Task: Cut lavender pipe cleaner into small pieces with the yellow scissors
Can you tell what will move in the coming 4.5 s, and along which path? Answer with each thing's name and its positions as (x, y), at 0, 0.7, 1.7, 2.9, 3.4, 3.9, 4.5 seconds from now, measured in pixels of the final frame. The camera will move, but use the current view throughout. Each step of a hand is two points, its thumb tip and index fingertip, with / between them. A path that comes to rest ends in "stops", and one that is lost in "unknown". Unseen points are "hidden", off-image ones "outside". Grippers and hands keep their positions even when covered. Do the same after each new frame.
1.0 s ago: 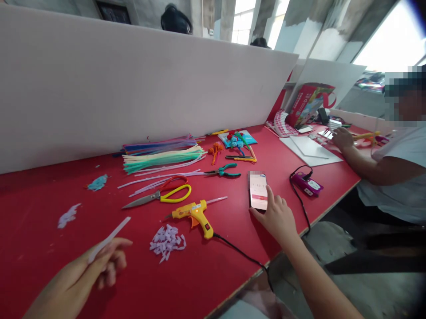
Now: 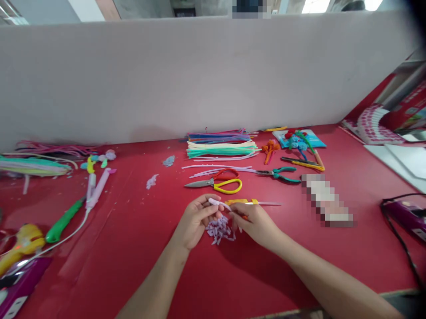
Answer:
lavender pipe cleaner with folded tip: (220, 205) (228, 235) (221, 238) (224, 237) (222, 239) stops
left hand: (218, 206)/(220, 201) (226, 211)/(226, 213) (229, 216)/(234, 216) (228, 221)/(232, 214) (226, 222)/(231, 219) (229, 217)/(231, 218) (227, 224)/(233, 220)
right hand: (234, 213)/(234, 221) (225, 225)/(220, 229) (237, 217)/(227, 207) (234, 219)/(225, 207) (233, 220)/(225, 210) (235, 219)/(227, 206) (233, 222)/(226, 211)

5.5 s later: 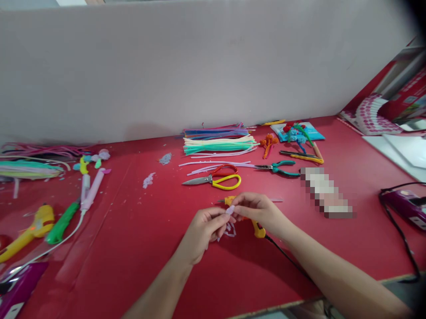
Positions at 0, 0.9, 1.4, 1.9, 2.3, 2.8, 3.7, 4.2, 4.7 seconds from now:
left hand: (228, 214)/(234, 222) (231, 218)/(233, 231) (228, 214)/(234, 225) (227, 214)/(226, 228) (228, 215)/(229, 225) (228, 216)/(230, 226) (228, 215)/(230, 222) (226, 215)/(230, 218) (226, 213)/(233, 215)
right hand: (238, 210)/(235, 208) (236, 210)/(235, 214) (236, 211)/(232, 210) (235, 218)/(223, 207) (233, 218)/(223, 207) (230, 221)/(222, 211) (232, 217)/(223, 205) stops

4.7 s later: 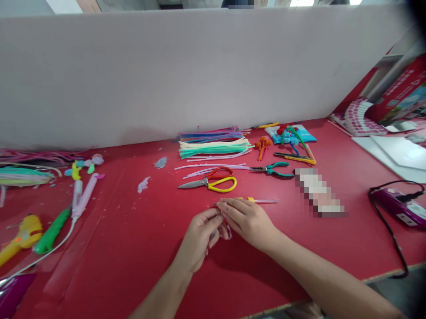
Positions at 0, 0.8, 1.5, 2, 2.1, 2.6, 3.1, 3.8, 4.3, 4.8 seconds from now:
left hand: (221, 216)/(228, 218) (220, 218)/(222, 219) (221, 215)/(226, 223) (220, 220)/(223, 218) (220, 220)/(224, 218) (219, 219)/(224, 222) (220, 221)/(223, 228) (220, 219)/(227, 221) (221, 222)/(225, 227) (218, 221)/(225, 224)
right hand: (228, 219)/(218, 207) (226, 219)/(216, 205) (226, 219)/(216, 206) (225, 219)/(216, 205) (225, 220)/(216, 205) (224, 221)/(216, 208) (220, 223)/(216, 214) (226, 221)/(217, 209) stops

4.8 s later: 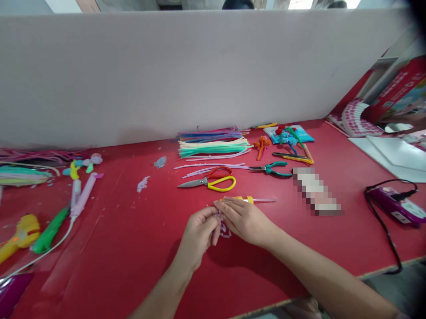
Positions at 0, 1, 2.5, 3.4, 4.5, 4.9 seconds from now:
left hand: (218, 219)/(225, 222) (220, 217)/(226, 220) (225, 216)/(223, 229) (222, 212)/(225, 223) (221, 213)/(227, 225) (227, 217)/(235, 223)
right hand: (225, 220)/(216, 208) (227, 216)/(217, 208) (231, 215)/(230, 218) (233, 206)/(228, 212) (231, 207)/(226, 210) (231, 207)/(231, 213)

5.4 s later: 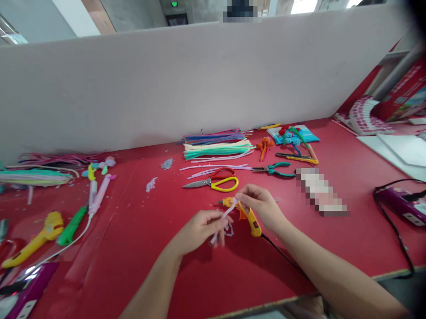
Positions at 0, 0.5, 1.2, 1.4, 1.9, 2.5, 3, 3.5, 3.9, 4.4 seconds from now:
lavender pipe cleaner with folded tip: (224, 217) (205, 210) (198, 208) (197, 209) (199, 209) (207, 211) (204, 212) (204, 212) (208, 218) (206, 211)
yellow hot glue gun with black cord: (245, 209) (245, 209) (245, 209) (243, 207) (244, 194) (244, 194) (244, 196) (246, 190) (253, 178) (252, 204)
left hand: (228, 221)/(234, 226) (215, 195)/(219, 201) (205, 194)/(210, 196) (204, 194)/(209, 197) (206, 195)/(210, 198) (211, 200)/(215, 199) (210, 199)/(213, 199) (210, 198)/(214, 201) (218, 202)/(225, 205) (211, 205)/(212, 209)
right hand: (239, 196)/(240, 202) (239, 187)/(233, 186) (246, 197)/(251, 193) (249, 220)/(253, 207) (236, 223)/(236, 222) (235, 215)/(236, 215) (244, 200)/(254, 202) (247, 194)/(256, 199) (255, 195)/(244, 189) (247, 211)/(243, 216)

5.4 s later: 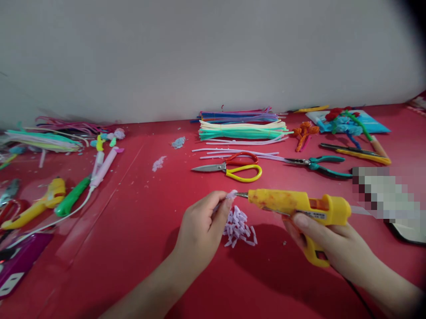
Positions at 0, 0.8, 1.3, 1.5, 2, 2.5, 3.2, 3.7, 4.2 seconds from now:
lavender pipe cleaner with folded tip: (224, 206) (222, 199) (226, 201) (229, 204) (223, 226) (233, 232) (241, 223) (243, 223) (246, 221)
yellow hot glue gun with black cord: (309, 211) (289, 204) (277, 205) stops
small lavender pipe cleaner piece: hidden hidden hidden hidden (247, 219) (254, 217) (269, 203) (272, 201) (263, 211)
left hand: (230, 206)/(233, 206) (228, 197)/(229, 205) (231, 198)/(232, 208) (237, 202)/(236, 212) (236, 202)/(240, 217) (241, 208)/(250, 210) (249, 217)/(249, 226) (250, 218)/(251, 228) (251, 221)/(253, 226)
right hand: (292, 219)/(300, 239) (283, 219)/(282, 212) (288, 213)/(283, 204) (254, 237)/(255, 237) (261, 221)/(256, 222) (267, 222)/(261, 221) (278, 208)/(273, 202) (280, 206)/(270, 197) (275, 208)/(270, 210)

